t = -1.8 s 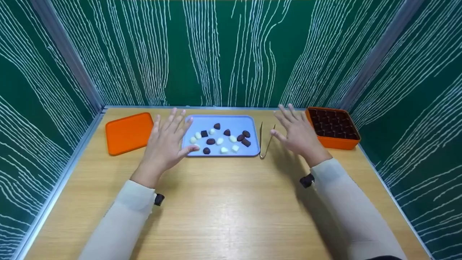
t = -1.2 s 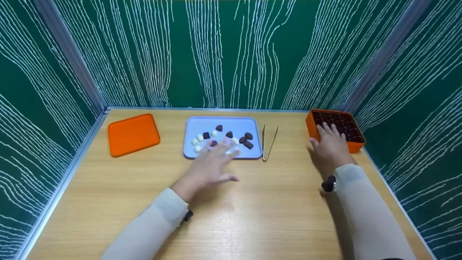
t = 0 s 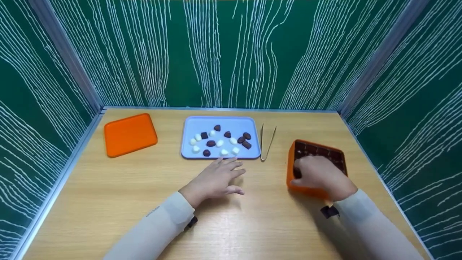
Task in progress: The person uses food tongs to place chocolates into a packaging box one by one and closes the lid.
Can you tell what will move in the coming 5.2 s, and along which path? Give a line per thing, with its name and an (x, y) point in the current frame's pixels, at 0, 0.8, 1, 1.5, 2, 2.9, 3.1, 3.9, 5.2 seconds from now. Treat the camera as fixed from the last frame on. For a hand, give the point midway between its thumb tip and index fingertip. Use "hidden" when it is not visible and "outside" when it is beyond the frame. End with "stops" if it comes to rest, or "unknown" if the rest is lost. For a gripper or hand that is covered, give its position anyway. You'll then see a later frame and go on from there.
orange compartment box: (317, 168) (270, 187) (258, 187) (234, 181) (222, 176) (221, 168) stops
metal food tongs: (266, 143) (266, 143) (266, 143) (266, 143) (266, 143) (266, 143) (266, 143) (266, 139) (252, 130)
left hand: (254, 180) (241, 166) (239, 166) (222, 164) (211, 159) (216, 167) (218, 163) stops
right hand: (301, 177) (257, 206) (246, 207) (220, 198) (221, 194) (239, 181) (239, 174) (276, 142) (265, 129)

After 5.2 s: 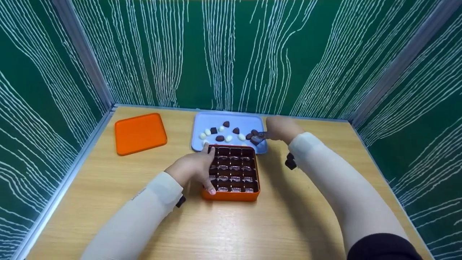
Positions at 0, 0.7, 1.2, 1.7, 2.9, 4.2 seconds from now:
metal food tongs: (264, 136) (264, 136) (261, 136) (255, 145) (262, 128) (258, 135)
rectangular dark chocolate: (256, 140) (257, 141) (251, 142) (249, 152) (247, 157) (247, 157)
right hand: (276, 136) (279, 135) (277, 137) (269, 141) (281, 124) (278, 130)

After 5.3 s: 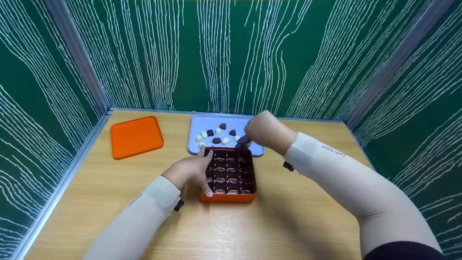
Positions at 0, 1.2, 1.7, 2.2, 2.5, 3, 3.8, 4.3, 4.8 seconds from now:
metal food tongs: (247, 139) (237, 154) (242, 141) (260, 130) (258, 131) (259, 132) (255, 130) (232, 143) (225, 149)
oval dark chocolate: (240, 146) (234, 157) stops
oval dark chocolate: (252, 134) (252, 134) (252, 134) (252, 134) (252, 134) (252, 135) (245, 133) (223, 150) (222, 154)
right hand: (270, 134) (253, 147) (261, 138) (275, 130) (273, 129) (274, 129) (269, 130) (248, 143) (241, 142)

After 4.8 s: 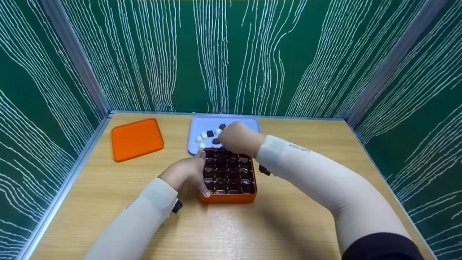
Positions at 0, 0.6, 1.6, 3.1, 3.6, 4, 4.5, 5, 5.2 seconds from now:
metal food tongs: (224, 149) (224, 150) (230, 136) (232, 134) (218, 145) (212, 149) (212, 148) stops
oval dark chocolate: (217, 141) (217, 141) (217, 141) (223, 139) (208, 150) (208, 154) (208, 158) stops
right hand: (240, 142) (237, 143) (248, 133) (249, 133) (235, 141) (231, 143) (225, 148) (225, 142) (232, 140)

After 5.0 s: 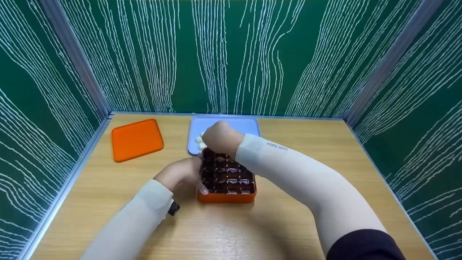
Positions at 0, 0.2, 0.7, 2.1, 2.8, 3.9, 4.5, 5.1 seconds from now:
metal food tongs: (211, 146) (211, 145) (241, 132) (254, 139) (260, 140) (253, 154) (247, 161) (252, 141)
square white chocolate: hidden hidden hidden (247, 145) (253, 145) (245, 161) (244, 166) (245, 169)
right hand: (224, 142) (231, 139) (256, 132) (269, 137) (274, 139) (272, 151) (267, 152) (267, 144)

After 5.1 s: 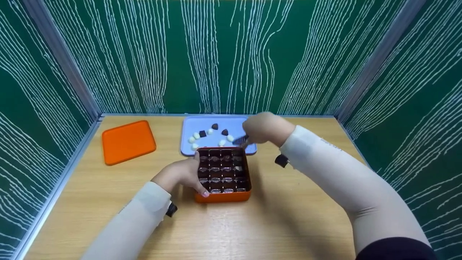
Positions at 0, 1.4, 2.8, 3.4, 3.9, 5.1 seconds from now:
metal food tongs: (244, 140) (238, 136) (241, 135) (235, 155) (229, 161) (229, 135)
oval white chocolate: (230, 138) (231, 139) (230, 139) (226, 164) (226, 167) (227, 168)
right hand: (260, 143) (254, 133) (259, 135) (252, 152) (246, 154) (248, 128)

